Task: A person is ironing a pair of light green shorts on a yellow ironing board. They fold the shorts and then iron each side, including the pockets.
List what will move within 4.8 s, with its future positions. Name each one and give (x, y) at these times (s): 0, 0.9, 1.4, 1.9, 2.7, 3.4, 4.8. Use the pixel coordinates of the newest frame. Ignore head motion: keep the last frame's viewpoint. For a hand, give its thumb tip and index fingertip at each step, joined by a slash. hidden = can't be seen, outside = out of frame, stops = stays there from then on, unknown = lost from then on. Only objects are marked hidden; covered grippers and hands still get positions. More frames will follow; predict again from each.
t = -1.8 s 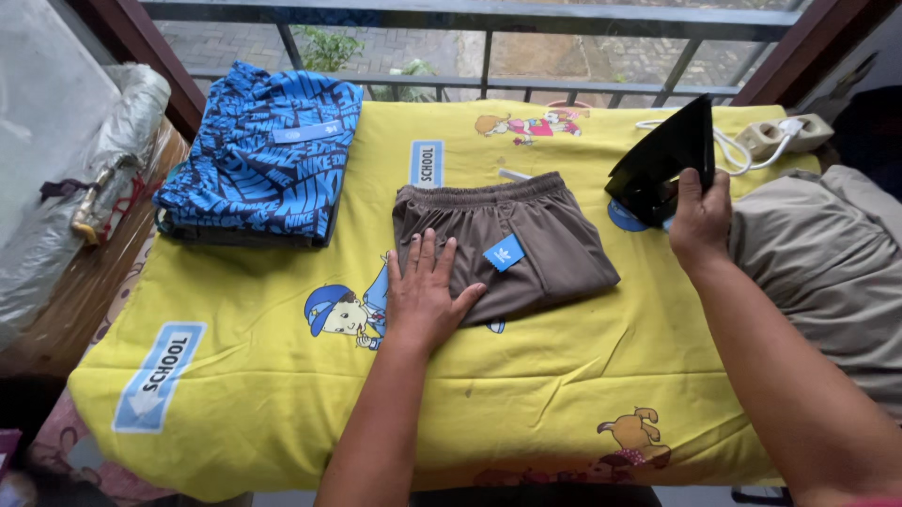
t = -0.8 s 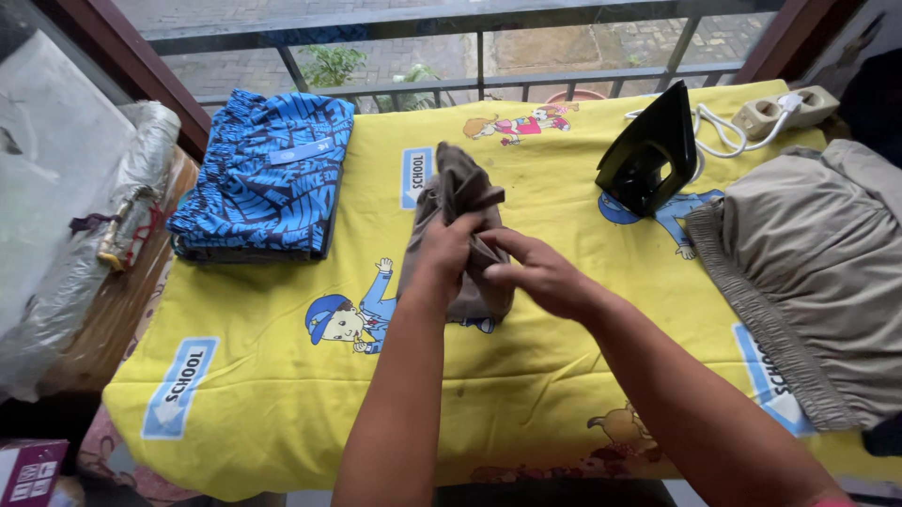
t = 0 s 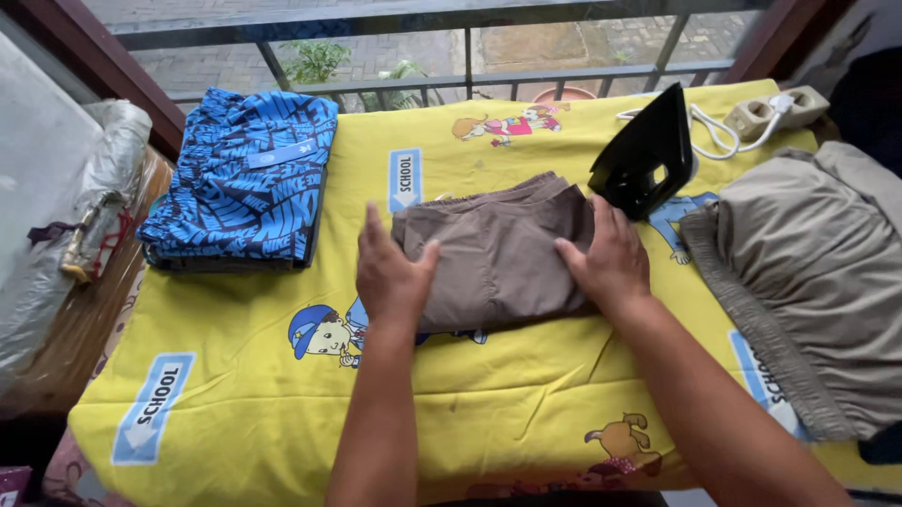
black clothes iron: (645, 155) (645, 155) (645, 155) (628, 154) (560, 235) (498, 267) (441, 284)
left hand: (434, 245)/(369, 202) (455, 235)/(417, 194) (478, 266)/(426, 218) (491, 271)/(449, 225) (479, 270)/(448, 232) (434, 244)/(397, 214) (369, 254)/(354, 222)
right hand: (560, 245)/(591, 195) (513, 206)/(532, 162) (589, 209)/(595, 207) (639, 137)/(659, 154) (543, 194)/(582, 187) (473, 236)/(500, 222) (401, 257)/(433, 244)

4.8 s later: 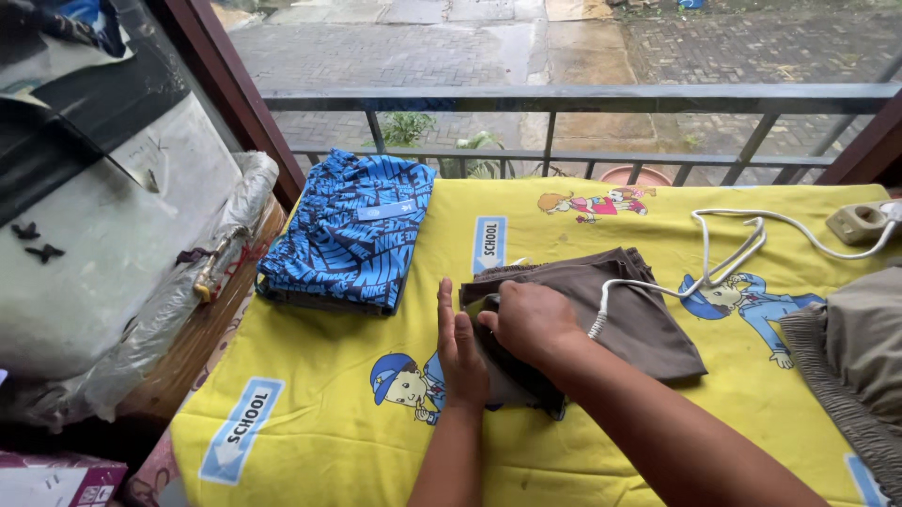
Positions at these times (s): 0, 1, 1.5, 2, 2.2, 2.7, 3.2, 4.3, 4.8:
brown shorts with blue tag: (592, 321) (592, 321) (592, 321) (592, 321) (592, 321) (522, 312) (530, 304) (404, 241) (346, 223)
black clothes iron: (521, 349) (655, 311) (710, 281) (739, 252) (734, 265) stops
left hand: (457, 312)/(443, 278) (542, 343)/(508, 297) (538, 343)/(507, 296) (540, 341)/(506, 296) (546, 342)/(527, 300) (573, 280)/(544, 281) (486, 302)/(517, 280) (340, 287)/(342, 284) (321, 240)/(253, 220)
right hand: (482, 317)/(513, 309) (626, 267)/(659, 269) (695, 236)/(724, 252) (737, 285)/(774, 286) (664, 334)/(690, 332) (528, 365)/(531, 345) (597, 269)/(557, 289) (451, 185)/(456, 180) (340, 200)/(349, 165)

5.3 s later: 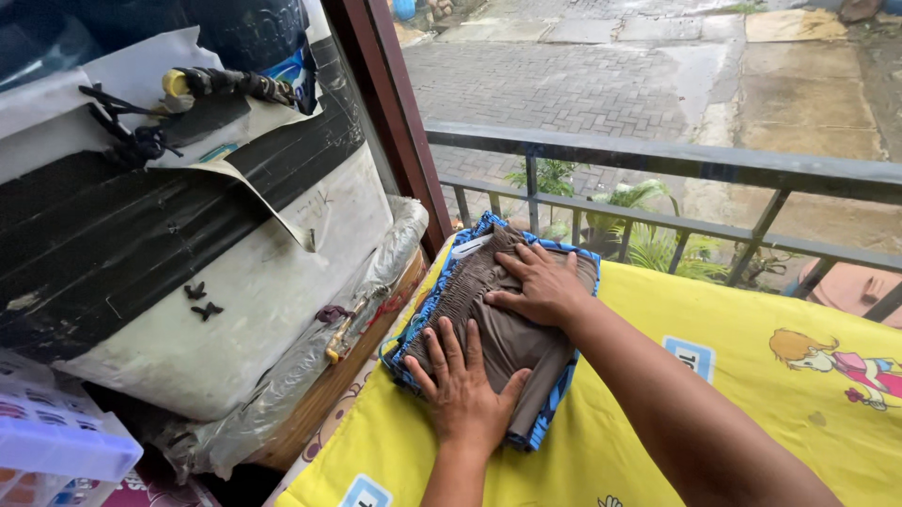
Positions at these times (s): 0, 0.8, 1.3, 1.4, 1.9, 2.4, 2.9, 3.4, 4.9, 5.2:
left hand: (527, 371)/(468, 323) (567, 404)/(508, 324) (614, 444)/(604, 392) (641, 455)/(633, 408) outside outside outside outside outside/(577, 470) outside/(560, 455)
right hand: (486, 295)/(495, 254) (534, 266)/(559, 240) (633, 428)/(641, 378) (663, 450)/(675, 402) outside outside outside outside outside outside

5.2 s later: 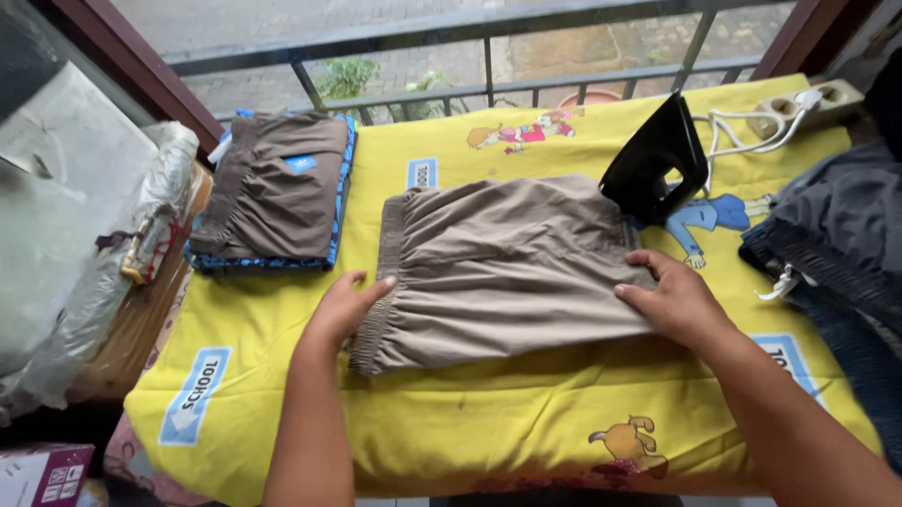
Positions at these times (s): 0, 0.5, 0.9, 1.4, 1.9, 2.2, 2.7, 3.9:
black clothes iron: (657, 163) (657, 163) (657, 163) (657, 163) (661, 165) (675, 156) (572, 304) (630, 293)
light khaki-green shorts: (505, 272) (508, 276) (525, 285) (520, 276) (520, 276) (523, 283) (520, 274) (520, 274)
left hand: (396, 285)/(366, 275) (404, 214)/(380, 203) (402, 192)/(393, 209) (502, 251)/(480, 210) (638, 343)/(629, 288) (661, 333)/(658, 326) (491, 276)/(474, 250) (505, 306)/(480, 263)
right hand: (621, 289)/(627, 257) (576, 251)/(567, 228) (565, 188)/(559, 193) (538, 272)/(550, 230) (658, 193)/(687, 185) (679, 143)/(711, 145) (539, 279)/(566, 265) (581, 220)/(588, 203)

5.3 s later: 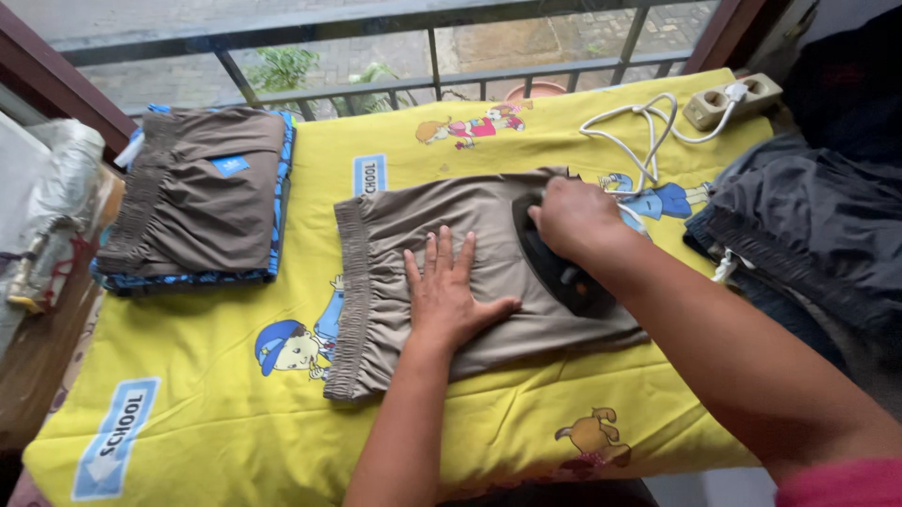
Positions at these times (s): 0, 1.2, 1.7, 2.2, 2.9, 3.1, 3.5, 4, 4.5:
black clothes iron: (561, 256) (502, 317) (440, 364) (439, 344) (481, 334) (565, 331) (562, 262) (565, 213) (471, 241)
left hand: (519, 310)/(471, 236) (391, 367)/(410, 351) (319, 362)/(316, 302) (372, 354)/(347, 300) (373, 356)/(350, 309) (382, 342)/(352, 292) (523, 313)/(474, 256) (525, 318)/(475, 260) (526, 326)/(444, 263)
right hand: (531, 207)/(560, 204) (475, 310)/(476, 281) (412, 375)/(415, 342) (403, 331)/(428, 310) (445, 325)/(465, 303) (531, 315)/(564, 296) (528, 229)/(563, 214) (533, 183)/(566, 173) (449, 238)/(448, 207)

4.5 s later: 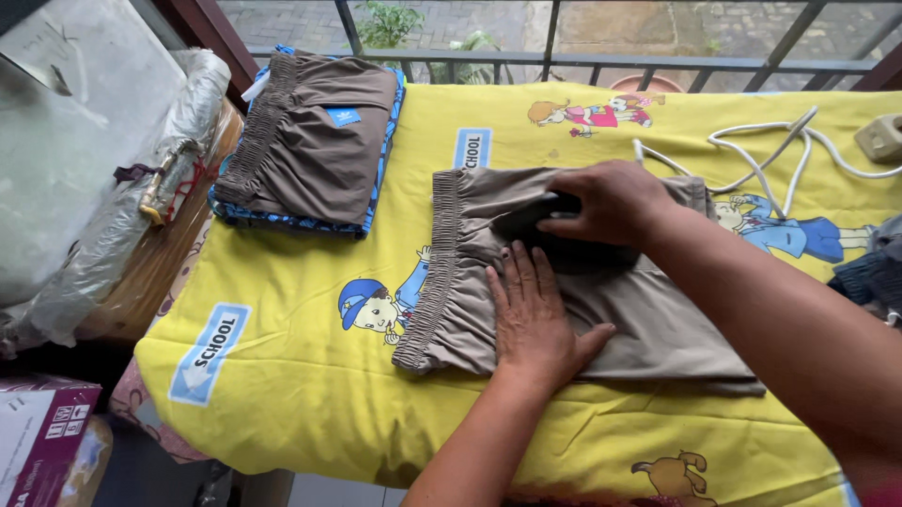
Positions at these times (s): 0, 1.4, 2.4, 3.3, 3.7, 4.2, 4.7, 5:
black clothes iron: (567, 235) (678, 216) (565, 330) (734, 287) (807, 310) (804, 294) (681, 333) (654, 279)
left hand: (614, 339)/(537, 253) (610, 334)/(535, 258) (436, 274)/(431, 251) (620, 389)/(620, 342) (609, 300)/(612, 297) (618, 294)/(617, 293) (568, 312)/(555, 256) (510, 322)/(501, 288)
right hand: (547, 228)/(551, 195) (644, 176)/(678, 170) (537, 320)/(554, 296) (723, 234)/(762, 237) (795, 255)/(841, 273) (790, 253)/(842, 260) (654, 312)/(677, 290) (630, 244)/(662, 235)

